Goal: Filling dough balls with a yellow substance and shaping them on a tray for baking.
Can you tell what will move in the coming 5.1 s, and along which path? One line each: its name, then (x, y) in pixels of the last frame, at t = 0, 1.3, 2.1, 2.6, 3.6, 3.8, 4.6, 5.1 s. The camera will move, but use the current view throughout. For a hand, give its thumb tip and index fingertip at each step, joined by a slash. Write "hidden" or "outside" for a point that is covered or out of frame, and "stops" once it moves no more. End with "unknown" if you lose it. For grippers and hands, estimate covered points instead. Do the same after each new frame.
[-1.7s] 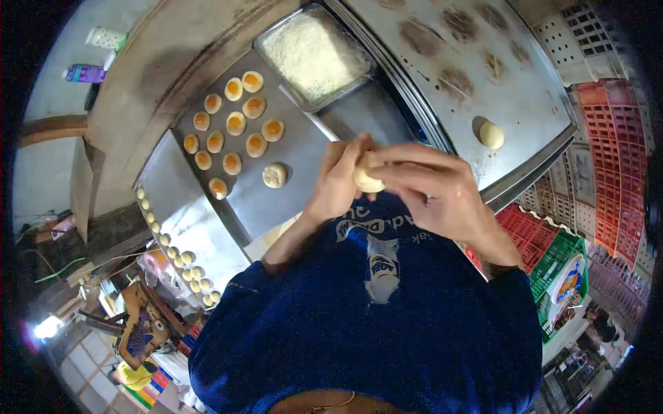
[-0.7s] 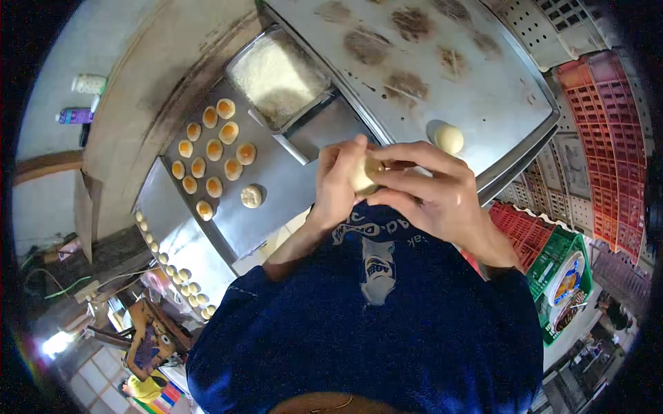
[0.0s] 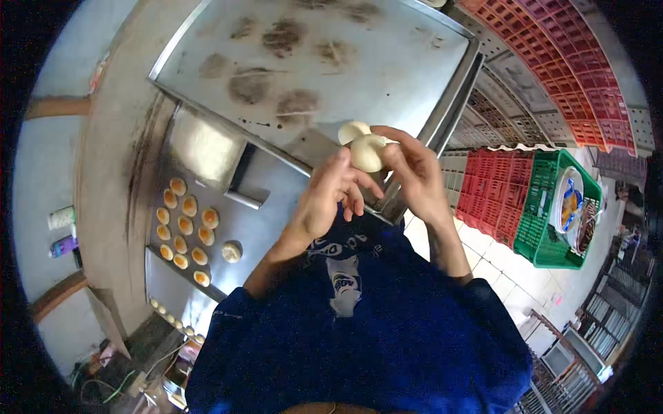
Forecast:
dough piece with yellow filling: (368, 153) (400, 82) stops
dough piece with yellow filling: (202, 278) (202, 277) (203, 223) (152, 270) (159, 284) (161, 280) (190, 276) (226, 264)
left hand: (350, 155)/(373, 153) (207, 274)/(203, 275) (214, 220)/(211, 206) (188, 257)/(177, 235) (215, 265)/(193, 248) (209, 258)/(189, 248) (196, 254)/(203, 236) (239, 214)/(270, 225)
right hand: (368, 168)/(370, 146) (228, 148)/(221, 125) (233, 206)/(235, 190) (196, 251)/(182, 229) (214, 257)/(198, 254) (217, 254)/(202, 251) (237, 260)/(234, 252) (260, 255)/(251, 253)

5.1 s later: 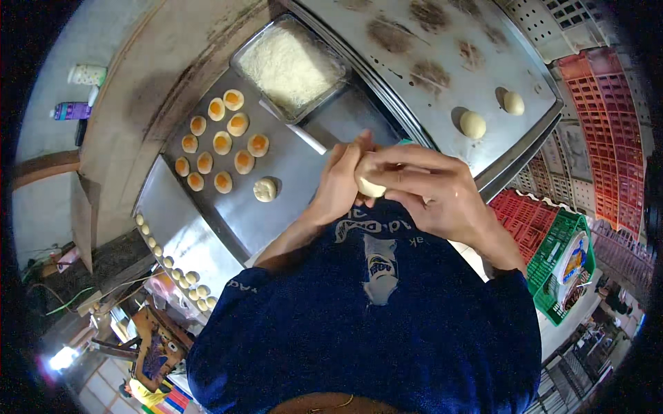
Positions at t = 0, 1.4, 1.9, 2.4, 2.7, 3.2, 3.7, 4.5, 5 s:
dough piece with yellow filling: (371, 177) (439, 152) (494, 124) (543, 92) (536, 84) stops
dough piece with yellow filling: (223, 182) (223, 182) (223, 182) (223, 182) (223, 182) (224, 177) (256, 146) (307, 134) (381, 157)
left hand: (371, 137)/(390, 163) (435, 103)/(453, 130) (489, 135)/(485, 127) (355, 141)/(346, 119) (248, 185)/(234, 184) (226, 180)/(219, 177) (247, 167)/(238, 149) (275, 151)/(284, 123) (382, 185)/(376, 132)
right hand: (386, 186)/(383, 179) (465, 151)/(460, 137) (485, 131)/(499, 111) (533, 89)/(544, 86) (543, 78)/(556, 72) (378, 84)/(376, 64) (294, 138)/(289, 132) (345, 161)/(346, 133) (400, 166)/(396, 152)

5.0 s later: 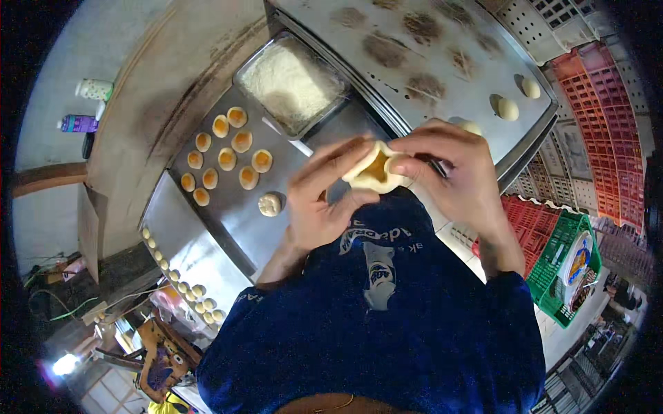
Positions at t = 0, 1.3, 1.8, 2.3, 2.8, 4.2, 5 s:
dough piece with yellow filling: (377, 168) (427, 149) (413, 180) (404, 178) (402, 167) (432, 78) (422, 80)
dough piece with yellow filling: (201, 196) (201, 196) (201, 196) (201, 196) (201, 196) (201, 196) (238, 177)
left hand: (380, 195)/(372, 144) (422, 149)/(421, 128) (395, 144)/(417, 168) (377, 148)/(404, 158) (369, 143)/(407, 154) (237, 220)/(226, 222) (230, 188)/(226, 178)
right hand: (396, 176)/(392, 162) (442, 162)/(446, 151) (430, 186)/(425, 182) (426, 179)/(417, 178) (430, 167)/(422, 164) (434, 83)/(436, 63) (276, 157)/(272, 155)

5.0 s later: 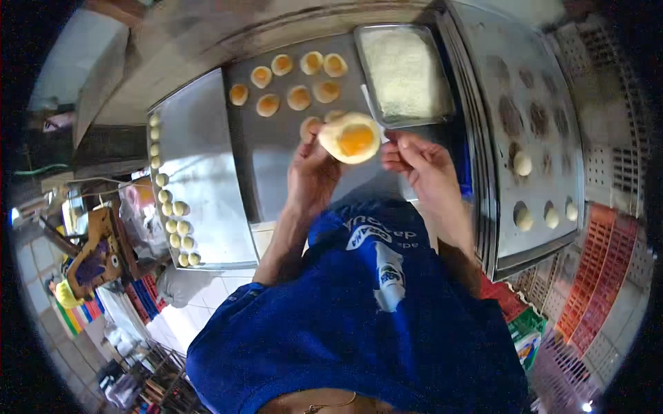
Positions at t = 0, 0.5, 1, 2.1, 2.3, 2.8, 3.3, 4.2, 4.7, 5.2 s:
dough piece with yellow filling: (350, 138) (443, 152) (455, 178) (442, 177) (423, 191) (353, 164) (334, 194) (400, 191) (453, 193) (495, 154)
left hand: (326, 140)/(325, 127) (437, 193)/(427, 146) (431, 184)/(449, 157) (435, 197)/(449, 171) (406, 199)/(427, 183) (349, 177)/(359, 154) (324, 167)/(349, 179) (388, 152)/(410, 167) (457, 155)/(454, 165) (500, 141)/(507, 168)
right hand: (401, 146)/(391, 139) (442, 176)/(453, 165) (468, 218)/(483, 197) (453, 206)/(459, 195) (434, 208)/(432, 201) (364, 186)/(360, 179) (338, 212)/(334, 203) (425, 207)/(420, 199) (473, 206)/(471, 199) (499, 170)/(500, 155)

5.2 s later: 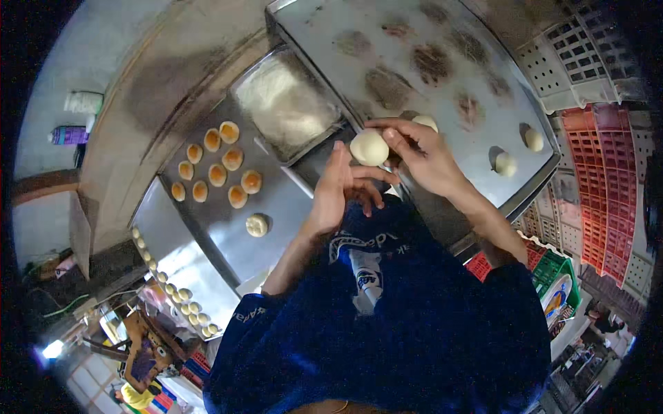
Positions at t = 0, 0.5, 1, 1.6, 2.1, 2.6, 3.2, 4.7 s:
dough piece with yellow filling: (369, 147) (385, 75) stops
dough piece with yellow filling: (237, 197) (237, 197) (237, 197) (216, 204) (214, 188) (214, 214) (252, 222) (261, 244)
left hand: (343, 143)/(388, 155) (296, 170)/(288, 150) (240, 218)/(231, 216) (216, 218)/(207, 207) (215, 234)/(202, 195) (214, 228)/(205, 194) (266, 234)/(252, 197) (250, 221)/(280, 213)
right hand: (380, 163)/(372, 147) (385, 87)/(383, 64) (370, 80)/(365, 55) (254, 196)/(249, 182) (243, 202)/(237, 176) (256, 235)/(242, 202) (289, 225)/(268, 214) (292, 255)/(280, 249)

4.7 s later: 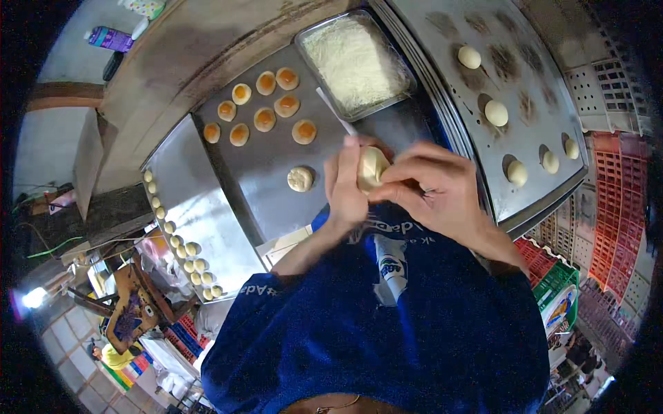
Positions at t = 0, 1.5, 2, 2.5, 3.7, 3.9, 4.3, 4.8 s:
dough piece with yellow filling: (372, 169) (386, 176) (413, 135) (446, 30) (442, 17) stops
dough piece with yellow filling: (304, 131) (304, 131) (304, 131) (304, 131) (352, 130) (354, 124) (359, 130) (357, 136)
left hand: (358, 144)/(382, 147) (372, 142)/(389, 150) (395, 103)/(432, 131) (371, 105)/(355, 87) (328, 141)/(325, 124) (327, 138)/(327, 120) (353, 154)/(332, 113) (339, 141)/(344, 113)
right hand: (392, 192)/(388, 180) (412, 186)/(398, 181) (430, 140)/(419, 118) (442, 40)/(448, 23) (379, 126)/(371, 122) (385, 123)/(379, 121) (381, 150)/(387, 120) (397, 169)/(399, 143)

